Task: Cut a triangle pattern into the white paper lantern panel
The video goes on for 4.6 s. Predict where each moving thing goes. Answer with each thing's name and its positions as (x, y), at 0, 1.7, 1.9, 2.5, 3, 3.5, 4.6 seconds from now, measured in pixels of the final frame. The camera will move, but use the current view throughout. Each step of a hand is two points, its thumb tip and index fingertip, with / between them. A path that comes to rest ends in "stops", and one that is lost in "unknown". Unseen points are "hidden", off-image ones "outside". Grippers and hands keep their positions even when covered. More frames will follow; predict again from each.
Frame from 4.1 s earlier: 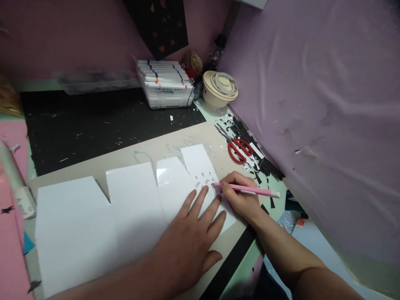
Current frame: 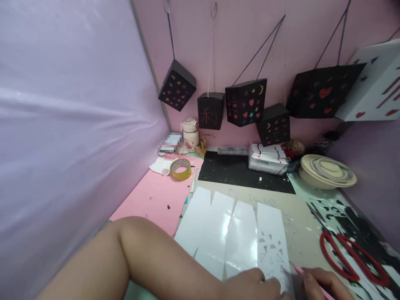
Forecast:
pink craft knife pen: hidden (329, 296) outside (330, 296) (334, 299) outside (323, 263)
white paper lantern panel: hidden hidden (234, 244) (232, 242) (232, 242) (229, 230) (220, 224)

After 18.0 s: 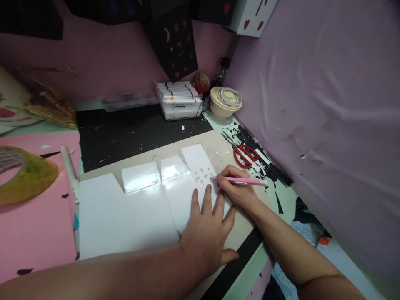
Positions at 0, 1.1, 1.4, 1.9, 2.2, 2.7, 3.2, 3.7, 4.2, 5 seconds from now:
pink craft knife pen: (241, 180) (240, 180) (241, 181) (240, 180) (240, 181) (247, 177) (242, 182) (240, 183) (241, 184) (241, 193)
right hand: (217, 176)/(221, 183) (217, 177)/(222, 184) (218, 177)/(223, 184) (217, 177)/(222, 185) (218, 177)/(223, 184) (224, 171)/(221, 171) (218, 175)/(221, 178) (217, 177)/(219, 181) (216, 178)/(218, 182) (216, 183)/(219, 184)

